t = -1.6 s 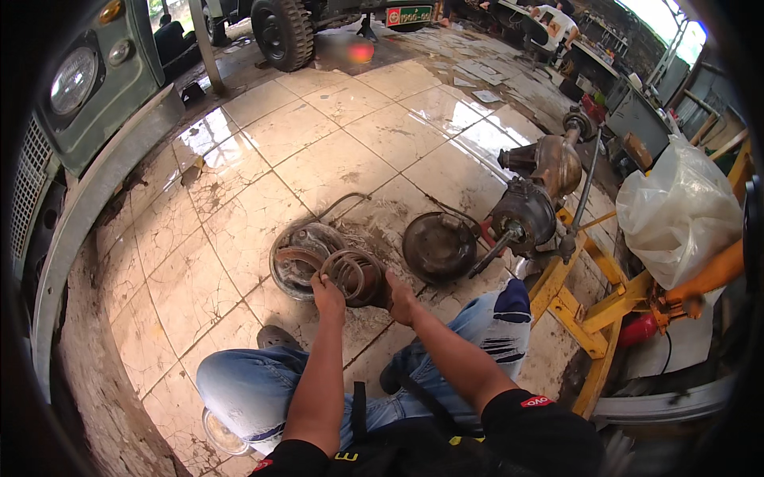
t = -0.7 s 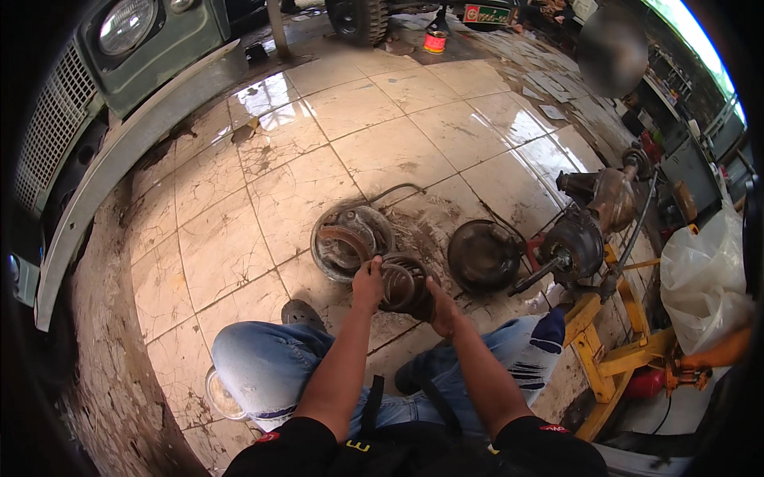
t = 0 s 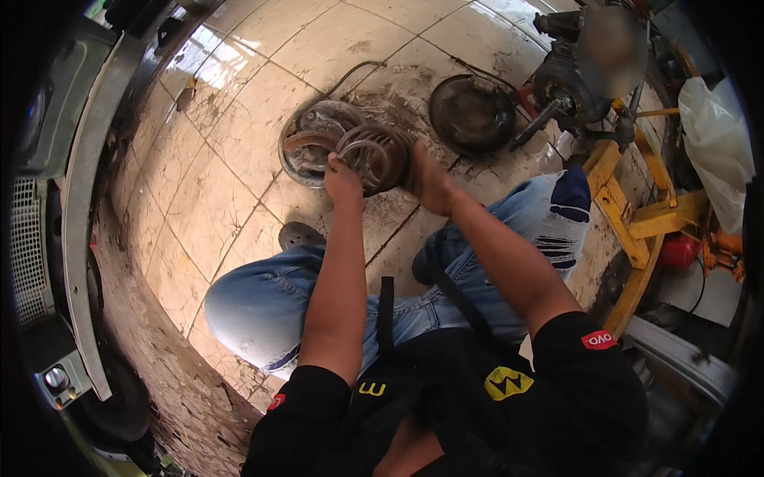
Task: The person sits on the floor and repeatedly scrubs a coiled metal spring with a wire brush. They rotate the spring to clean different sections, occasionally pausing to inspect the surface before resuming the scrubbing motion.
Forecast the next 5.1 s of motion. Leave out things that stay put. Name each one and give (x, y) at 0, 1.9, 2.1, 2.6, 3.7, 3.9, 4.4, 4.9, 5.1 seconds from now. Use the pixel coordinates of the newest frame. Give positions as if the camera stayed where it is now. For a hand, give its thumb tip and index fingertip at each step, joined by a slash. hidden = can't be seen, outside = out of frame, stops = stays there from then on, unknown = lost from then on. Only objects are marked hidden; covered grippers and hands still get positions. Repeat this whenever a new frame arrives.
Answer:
metal coil spring: (374, 159) (383, 161) (378, 160) (376, 158) (368, 156) (378, 153) (389, 164) (383, 179) (390, 172)
brown sandpaper sheet: (403, 169) (399, 190) (388, 200) (394, 187) (395, 160) (409, 158) (411, 156) (392, 176) (401, 161)
left hand: (327, 152)/(342, 159) (367, 140)/(353, 143) (352, 138)/(342, 146) (347, 137)/(348, 145) (367, 144)/(325, 130) (382, 151)/(328, 130) (354, 138)/(305, 138) (362, 134)/(310, 125) (341, 134)/(323, 137)
right hand: (419, 141)/(390, 152) (415, 146)/(390, 160) (405, 153)/(383, 170) (416, 142)/(386, 153) (411, 136)/(381, 150) (424, 132)/(388, 145) (428, 129)/(389, 146) (419, 132)/(390, 154) (427, 128)/(404, 142)

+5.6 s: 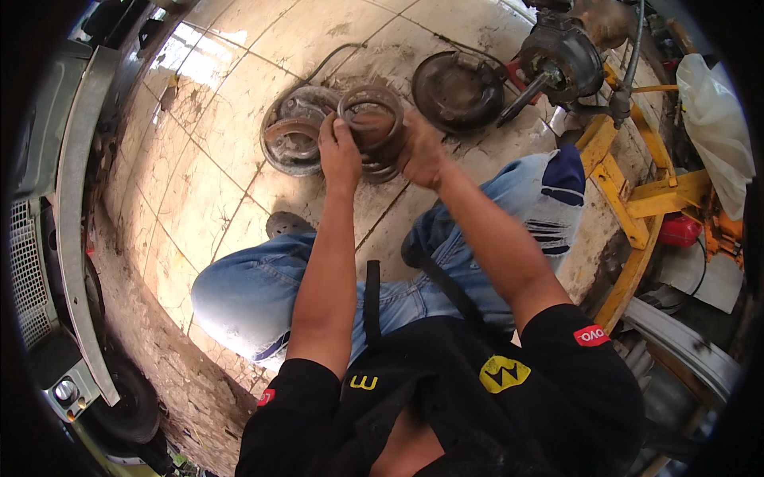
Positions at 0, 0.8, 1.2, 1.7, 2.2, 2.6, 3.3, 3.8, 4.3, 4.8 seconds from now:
metal coil spring: (372, 131) (379, 144) (381, 166) (380, 159) (372, 151) (361, 155) (362, 157) (370, 156) (373, 156) (374, 149)
brown sandpaper sheet: (382, 134) (384, 134) (393, 159) (388, 155) (418, 115) (393, 133) (386, 127) (392, 136) stops
left hand: (336, 120)/(332, 118) (343, 138)/(345, 129) (351, 136)/(352, 131) (367, 153)/(356, 148) (351, 142)/(339, 125) (344, 146)/(335, 123) (347, 154)/(341, 126) (358, 150)/(346, 126) (362, 149)/(352, 123) (358, 139)/(344, 119)
right hand: (415, 107)/(375, 118) (424, 96)/(395, 107) (407, 112)/(390, 133) (400, 113)/(386, 127) (433, 100)/(423, 104) (410, 107)/(378, 123) (399, 114)/(372, 128) (411, 108)/(381, 127) (412, 104)/(386, 125) (415, 107)/(386, 120)

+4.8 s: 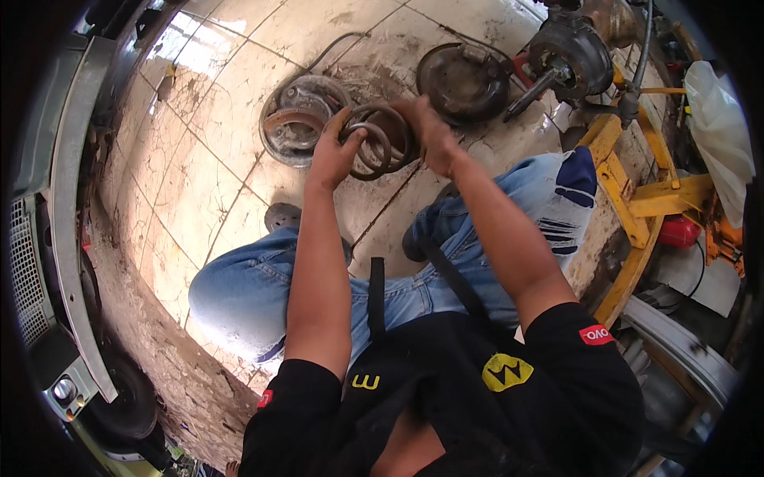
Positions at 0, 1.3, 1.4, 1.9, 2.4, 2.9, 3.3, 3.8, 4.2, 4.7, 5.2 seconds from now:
brown sandpaper sheet: (400, 125) (412, 136) (398, 132) (407, 142) (407, 146) (405, 138) (410, 148) (404, 151) (401, 145) (407, 138) (399, 129)
left hand: (360, 130)/(345, 110) (362, 129)/(327, 110) (356, 135)/(331, 110) (342, 143)/(327, 127) (344, 137)/(331, 132) (349, 140)/(335, 134) (349, 143)/(328, 137) (348, 151)/(331, 140) (342, 147)/(338, 129) (349, 145)/(350, 124) (343, 145)/(336, 128)
right hand: (419, 99)/(389, 111) (413, 108)/(410, 127) (411, 109)/(407, 119) (406, 119)/(399, 127) (410, 114)/(385, 124) (407, 116)/(383, 127) (407, 111)/(382, 122) (402, 114)/(385, 128) (404, 111)/(381, 126) (404, 111)/(384, 131) (403, 112)/(400, 127)

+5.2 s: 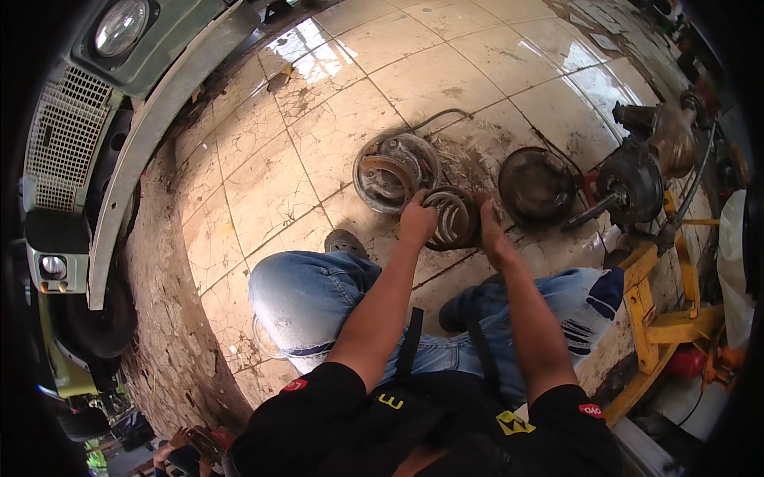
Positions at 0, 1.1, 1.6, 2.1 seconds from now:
metal coil spring: (449, 218) (462, 228) (456, 233) (466, 235)
brown sandpaper sheet: (479, 212) (500, 219) (488, 224) (496, 218)
left hand: (428, 208)/(426, 191) (450, 217)/(451, 197) (447, 222)/(451, 200) (460, 223)/(461, 198)
right hand: (488, 199)/(479, 210) (496, 211)/(489, 211) (488, 224)/(484, 216) (498, 224)/(492, 201)

